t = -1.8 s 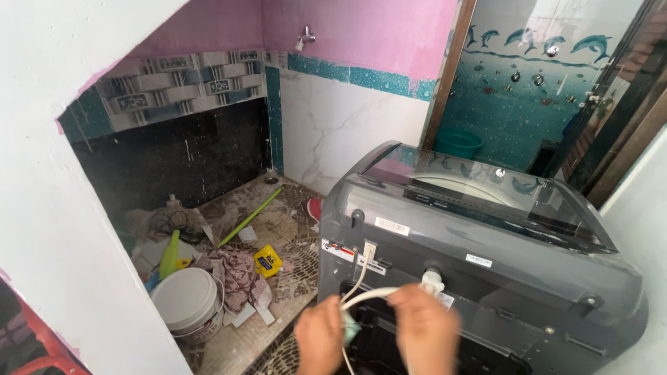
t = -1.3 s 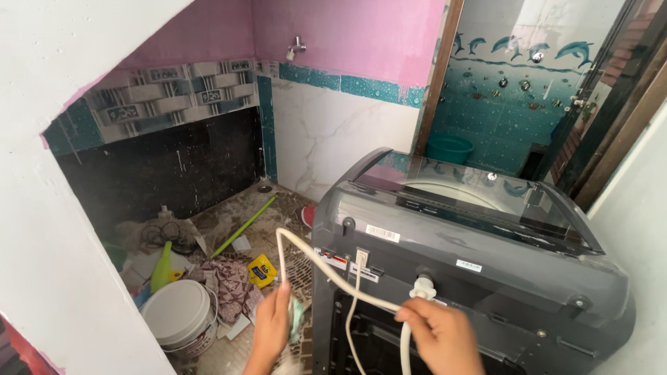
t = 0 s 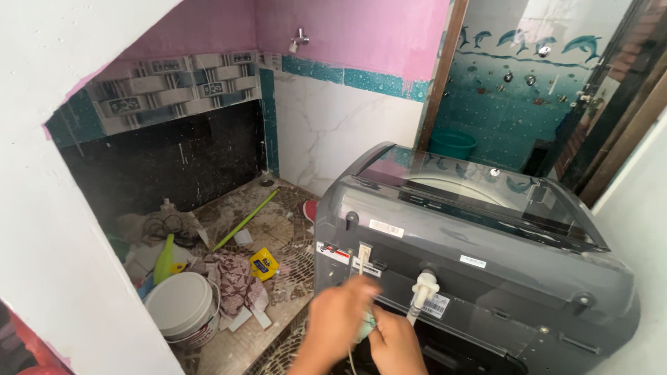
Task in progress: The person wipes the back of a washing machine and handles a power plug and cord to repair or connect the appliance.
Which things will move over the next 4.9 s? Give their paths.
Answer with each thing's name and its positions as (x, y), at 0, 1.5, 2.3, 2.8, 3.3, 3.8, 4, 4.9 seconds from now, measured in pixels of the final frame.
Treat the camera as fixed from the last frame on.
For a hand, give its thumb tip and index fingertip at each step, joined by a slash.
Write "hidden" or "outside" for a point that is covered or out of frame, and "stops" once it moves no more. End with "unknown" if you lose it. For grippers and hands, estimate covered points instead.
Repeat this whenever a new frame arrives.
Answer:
white power cord with plug: (365, 318) (342, 331) (337, 335) (350, 315) (353, 318) (348, 310) (351, 310) (361, 313)
pale green patterned cloth: (365, 326) (301, 274) (325, 325) (305, 311) (354, 325) (342, 322) (347, 322) (338, 303)
left hand: (351, 284)/(360, 289) (281, 253)/(304, 254) (311, 290)/(321, 303) (282, 276)/(302, 293) (364, 313)/(354, 297) (331, 297)/(347, 301) (323, 302)/(342, 300) (339, 293)/(331, 282)
right hand: (372, 316)/(367, 316) (374, 319)/(371, 313) (352, 343)/(349, 343) (357, 325)/(350, 321) (367, 321)/(350, 322) (358, 320)/(355, 310) (354, 322)/(354, 310) (371, 318)/(355, 311)

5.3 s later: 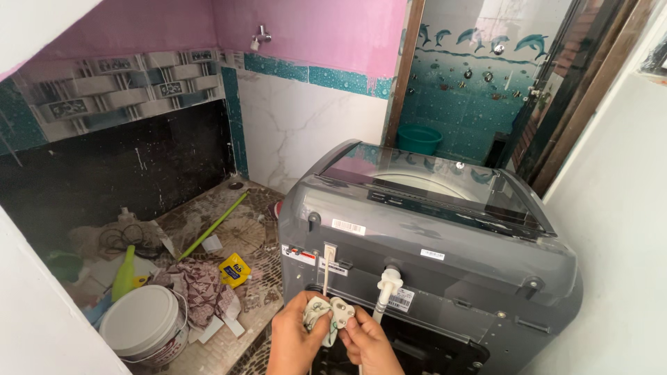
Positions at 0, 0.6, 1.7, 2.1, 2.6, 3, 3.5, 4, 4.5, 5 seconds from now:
white power cord with plug: (342, 310) (349, 309) (342, 306) (336, 304) (331, 315) (338, 328) (347, 317) (377, 329) (443, 303) (434, 297)
pale green patterned cloth: (318, 318) (326, 316) (328, 324) (317, 324) (301, 297) (311, 324) (321, 320) (357, 325) (419, 299) (400, 303)
left hand: (328, 313)/(323, 299) (334, 316)/(329, 306) (329, 313)/(323, 305) (319, 309)/(313, 302) (308, 288)/(303, 280) (327, 326)/(327, 317) (328, 316)/(326, 304) (364, 325)/(363, 309) (429, 302)/(428, 291) (413, 303)/(414, 287)
right hand: (352, 316)/(339, 308) (358, 317)/(346, 300) (352, 315)/(340, 313) (344, 313)/(331, 310) (340, 323)/(335, 309) (347, 327)/(340, 315) (357, 320)/(351, 305) (388, 328)/(377, 315) (445, 305)/(440, 292) (445, 300)/(439, 286)

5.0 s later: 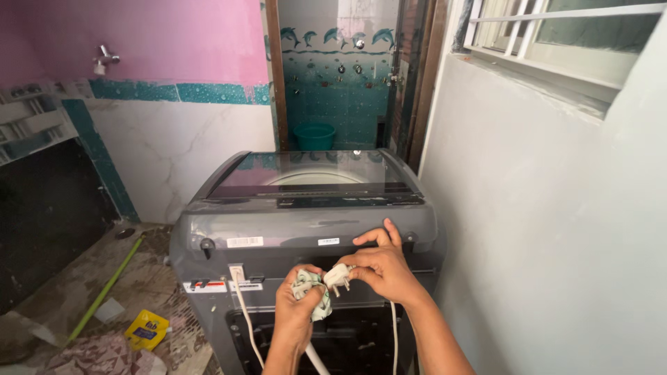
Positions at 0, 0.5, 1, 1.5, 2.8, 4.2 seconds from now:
white power cord with plug: (338, 276) (334, 271) (331, 263) (334, 307) (309, 312) (316, 321)
pale green patterned cloth: (311, 292) (313, 286) (316, 268) (312, 311) (297, 337) (296, 332)
left hand: (322, 287)/(319, 273) (322, 278)/(321, 270) (321, 272)/(312, 256) (317, 318)/(321, 298) (294, 319)/(294, 322) (299, 343)/(295, 327)
right hand: (347, 275)/(340, 264) (342, 269)/(335, 261) (337, 264)/(332, 255) (343, 306)/(337, 300) (317, 322)/(313, 299) (330, 318)/(318, 323)

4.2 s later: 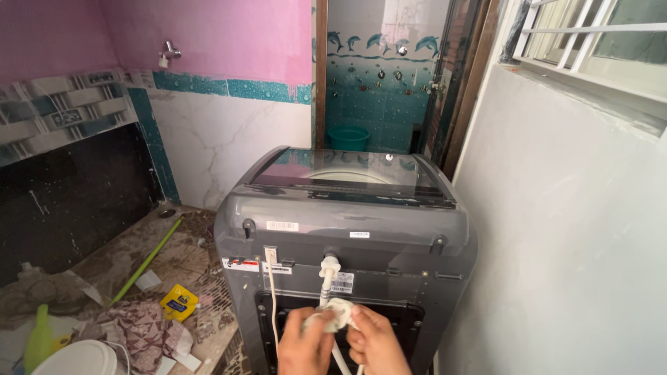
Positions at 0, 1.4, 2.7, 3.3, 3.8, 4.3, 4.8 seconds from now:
white power cord with plug: (342, 311) (345, 309) (348, 312) (365, 301) (356, 312) (348, 314) (343, 312)
pale green patterned cloth: (323, 318) (333, 351) (336, 336) (323, 330) (336, 319) (325, 327) (295, 308)
left hand: (325, 329)/(322, 312) (338, 345)/(333, 331) (348, 341)/(331, 314) (326, 338)/(327, 316) (346, 316)/(335, 299) (335, 319)/(331, 311) (302, 299)/(298, 290)
right hand: (355, 310)/(343, 314) (360, 312)/(343, 308) (357, 317)/(351, 308) (372, 309)/(371, 291) (351, 326)/(352, 295) (343, 331)/(346, 297) (347, 324)/(346, 294)

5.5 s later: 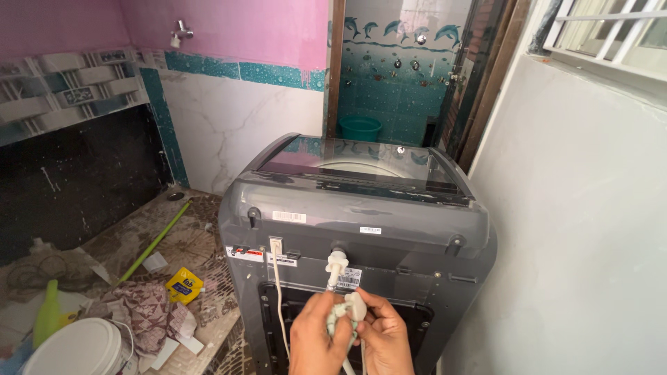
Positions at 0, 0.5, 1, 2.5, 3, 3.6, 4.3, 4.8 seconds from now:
white power cord with plug: (355, 306) (336, 319) (365, 317) (343, 312) (342, 314) (346, 314) (341, 318) (341, 317)
pale green patterned cloth: (340, 320) (316, 282) (353, 311) (319, 317) (316, 323) (326, 336) (315, 334) (320, 325)
left hand: (344, 311)/(339, 296) (318, 278)/(308, 271) (357, 324)/(361, 287) (327, 318)/(326, 299) (327, 320)/(320, 305) (334, 334)/(335, 318) (326, 325)/(316, 310) (324, 315)/(317, 304)
right hand: (351, 322)/(356, 294) (336, 334)/(340, 300) (354, 312)/(356, 300) (341, 328)/(345, 298) (338, 332)/(341, 301) (344, 330)/(344, 302) (340, 336)/(337, 308) (333, 333)/(336, 301)

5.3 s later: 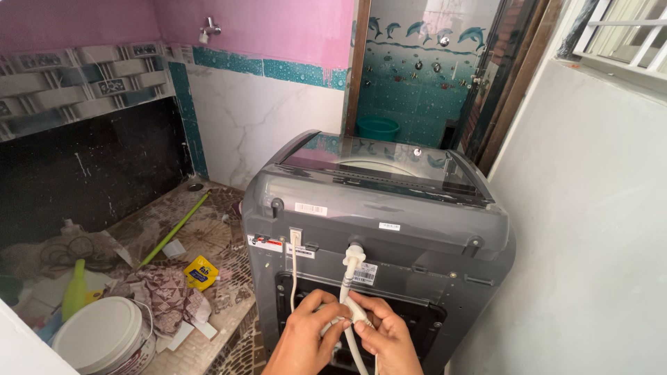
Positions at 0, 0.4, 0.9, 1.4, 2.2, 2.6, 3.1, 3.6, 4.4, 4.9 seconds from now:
pale green patterned cloth: (333, 326) (332, 319) (338, 314) (339, 311) (342, 309) (343, 307) (319, 311) (336, 322) (342, 310) (336, 315)
left hand: (344, 324)/(347, 314) (342, 320)/(335, 309) (340, 303)/(332, 291) (349, 315)/(349, 295) (353, 313)/(344, 297) (350, 310)/(340, 295) (331, 299)/(319, 290) (343, 307)/(332, 307) (351, 300)/(344, 296) (351, 307)/(340, 301)
right hand: (355, 324)/(352, 298) (348, 329)/(348, 298) (347, 326)/(347, 301) (359, 322)/(359, 296) (361, 326)/(360, 300) (362, 324)/(360, 301) (373, 313)/(357, 305) (371, 316)/(356, 309) (378, 305)/(368, 288) (372, 309)/(363, 291)

